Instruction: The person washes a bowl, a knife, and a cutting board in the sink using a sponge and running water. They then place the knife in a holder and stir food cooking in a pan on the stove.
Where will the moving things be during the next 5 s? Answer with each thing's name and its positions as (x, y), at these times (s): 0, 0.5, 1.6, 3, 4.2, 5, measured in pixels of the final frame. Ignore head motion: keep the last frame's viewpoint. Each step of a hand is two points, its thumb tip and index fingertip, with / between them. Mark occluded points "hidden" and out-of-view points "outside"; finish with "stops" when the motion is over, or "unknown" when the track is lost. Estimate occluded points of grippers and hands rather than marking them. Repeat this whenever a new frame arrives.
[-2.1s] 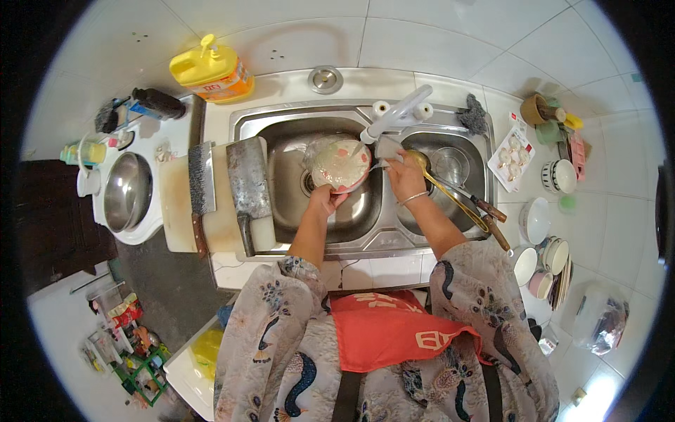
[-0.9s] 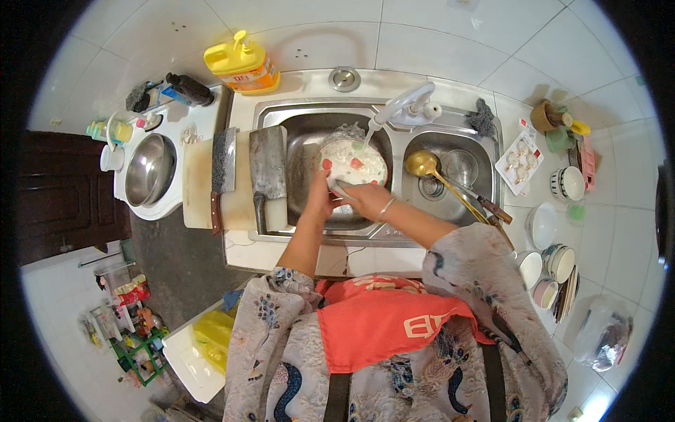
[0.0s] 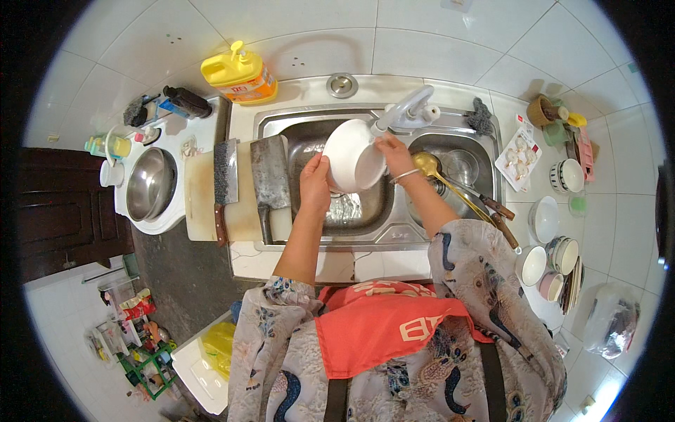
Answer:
strawberry-patterned bowl: (353, 156) (355, 153) (348, 173) (359, 164) stops
gray dish sponge: (378, 133) (349, 163) (372, 181) (405, 151) stops
left hand: (326, 158)/(332, 152) (332, 161)/(339, 162) (323, 168)/(338, 168) (342, 183)/(348, 173) (344, 185)/(349, 174) (337, 175)/(345, 173)
right hand: (376, 140)/(373, 137) (353, 167)/(346, 151) (383, 197)/(370, 189) (425, 111)/(432, 105) (385, 119)/(394, 109) (387, 171)/(384, 171)

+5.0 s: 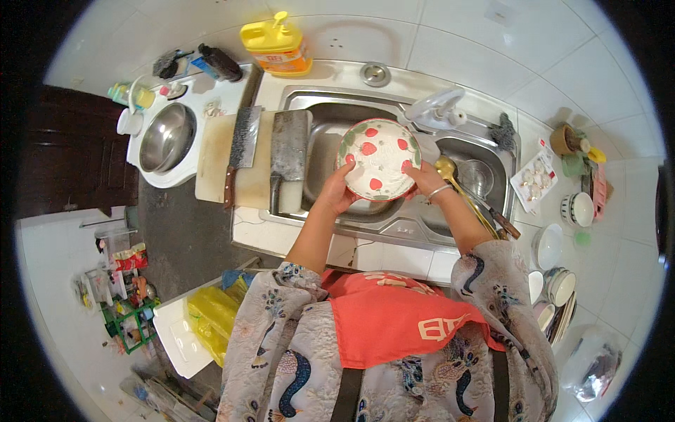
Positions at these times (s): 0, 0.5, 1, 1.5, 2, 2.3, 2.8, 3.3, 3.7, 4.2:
strawberry-patterned bowl: (379, 159) (369, 158) (372, 165) (415, 173) (419, 176) (410, 170) (397, 167) (410, 175) (392, 178) (373, 179)
large dark metal cleaver: (289, 150) (284, 154) (287, 151) (325, 149) (345, 158) (356, 168) (358, 183) (362, 180) (359, 175) (367, 139)
left hand: (353, 162)/(361, 162) (282, 183)/(273, 171) (286, 196)/(283, 192) (311, 183)/(315, 190) (327, 181)/(335, 195) (336, 188)/(346, 202) (341, 192)/(348, 207) (340, 187)/(347, 203) (370, 185)/(358, 194) (370, 182)/(358, 188)
right hand: (403, 167)/(400, 167) (395, 173)/(392, 170) (397, 185)/(396, 180) (434, 198)/(432, 194) (439, 199)/(441, 191) (436, 190)/(442, 174) (429, 190)/(441, 166) (434, 202)/(449, 182) (419, 207)/(436, 185) (404, 205)/(420, 181)

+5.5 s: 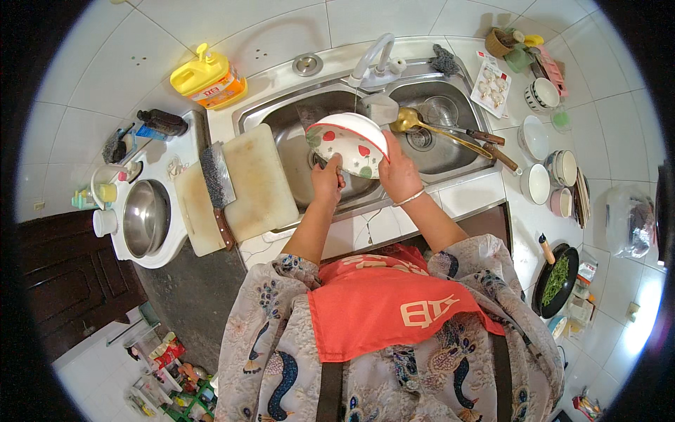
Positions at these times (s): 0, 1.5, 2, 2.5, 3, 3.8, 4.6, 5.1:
strawberry-patterned bowl: (348, 145) (504, 155) stops
gray dish sponge: (381, 109) (381, 109) (367, 107) (355, 106) (343, 105) (334, 123) (324, 148) (340, 93)
large dark metal cleaver: (311, 118) (330, 146) (323, 155) (337, 143) (340, 144) (332, 147) (332, 140) (348, 141)
left hand: (339, 160)/(333, 164) (315, 170)/(330, 177) (342, 190)/(338, 194) (344, 189)/(335, 186) (347, 185)/(335, 182) (345, 187)/(333, 186) (341, 179)/(338, 180) (351, 186)/(345, 182)
right hand: (386, 158)/(388, 131) (408, 137)/(409, 129) (373, 87)/(381, 80) (357, 79)/(362, 75) (349, 120)/(346, 118) (337, 127)/(339, 123) (333, 145)/(331, 139) (338, 105)/(343, 102)

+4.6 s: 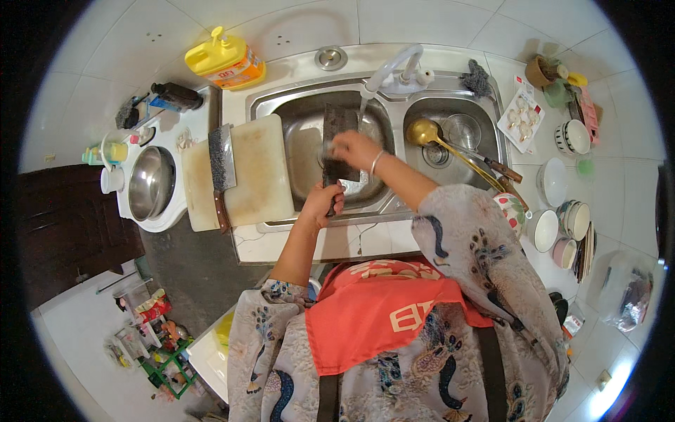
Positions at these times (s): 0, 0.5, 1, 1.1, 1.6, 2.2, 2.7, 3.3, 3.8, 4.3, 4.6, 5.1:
gray dish sponge: (330, 152) (357, 97) (363, 149) (344, 157) (345, 122) (349, 107) (376, 113) (331, 160) (364, 134) (366, 113) (364, 112) (372, 110)
large dark metal cleaver: (341, 145) (355, 149) (340, 133) (344, 130) (350, 147) (357, 149) (348, 140) (356, 140) (329, 193) (321, 215) (330, 227) (330, 227)
left hand: (342, 186)/(340, 186) (351, 196)/(345, 191) (348, 186)/(342, 182) (349, 188)/(343, 185) (349, 192)/(347, 190) (333, 171)/(350, 187) (350, 178)/(342, 182) (355, 192)/(340, 185) (343, 238)/(329, 235) (341, 258)/(326, 255) (312, 257)/(299, 258) (236, 213)/(230, 213)
right hand: (341, 149)/(341, 143) (354, 109)/(360, 105) (365, 155)/(370, 151) (351, 158)/(355, 152) (350, 132)/(352, 125) (354, 119)/(355, 116) (374, 114)/(374, 108) (342, 147)/(342, 146) (361, 127)/(366, 119) (368, 108)/(372, 107) (364, 105)/(371, 97) (374, 102)/(377, 105)

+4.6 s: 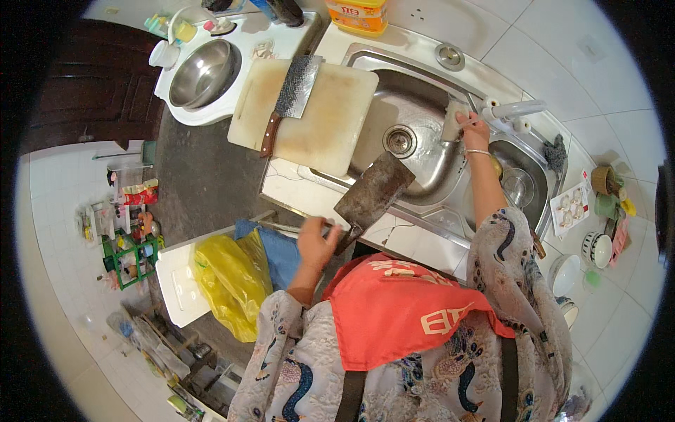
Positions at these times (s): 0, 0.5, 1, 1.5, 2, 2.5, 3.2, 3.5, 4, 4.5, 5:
gray dish sponge: (455, 120) (466, 124) (471, 130) (441, 117) (458, 99) (464, 154) (418, 132) (406, 142) (450, 111) (460, 168) (466, 172)
hammered knife with wooden handle: (296, 92) (288, 95) (341, 75) (450, 110) (446, 145) (432, 110) (450, 131) (455, 131) (436, 142) (441, 134) (444, 135)
left hand: (337, 224)/(323, 219) (280, 144)/(272, 141) (331, 131)/(328, 129) (422, 168)/(418, 159) (416, 184)/(413, 177) (406, 143)/(407, 149) (404, 178)/(405, 161) (406, 177)/(407, 159) (401, 182)/(403, 165) (407, 177)/(404, 158) (416, 179)/(409, 160)
right hand: (456, 114)/(462, 110) (468, 117)/(468, 121) (474, 122)/(472, 120) (446, 129)/(440, 112) (455, 110)/(450, 97) (461, 156)/(461, 140) (435, 140)/(425, 132) (419, 142)/(407, 132) (453, 128)/(445, 116) (458, 183)/(453, 170) (465, 185)/(465, 180)

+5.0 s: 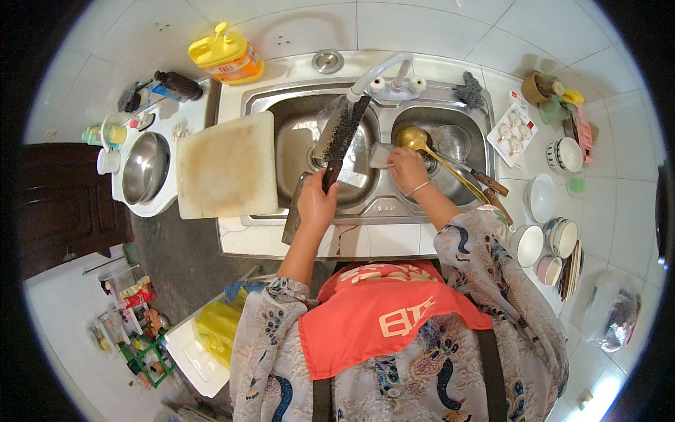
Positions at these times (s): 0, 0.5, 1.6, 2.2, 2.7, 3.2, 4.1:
gray dish sponge: (382, 156) (385, 193) (385, 193) (385, 193) (385, 193) (385, 193) hidden
large dark metal cleaver: (296, 213) (296, 213) (296, 213) (310, 216) (341, 199) (373, 190) (425, 126)
hammered knife with wooden handle: (341, 135) (341, 136) (348, 135) (359, 185) (367, 187) (375, 195) (434, 125)
left hand: (336, 184)/(324, 171) (337, 189)/(325, 175) (329, 220)/(323, 207) (321, 251)/(313, 248) (343, 217)/(348, 233) (350, 218)/(357, 228) (401, 209)/(398, 198)
right hand: (392, 167)/(391, 164) (389, 115)/(386, 108) (354, 164)/(348, 176) (354, 220)/(360, 224) (356, 213)/(352, 218) (354, 215)/(348, 215) (389, 200)/(398, 183)

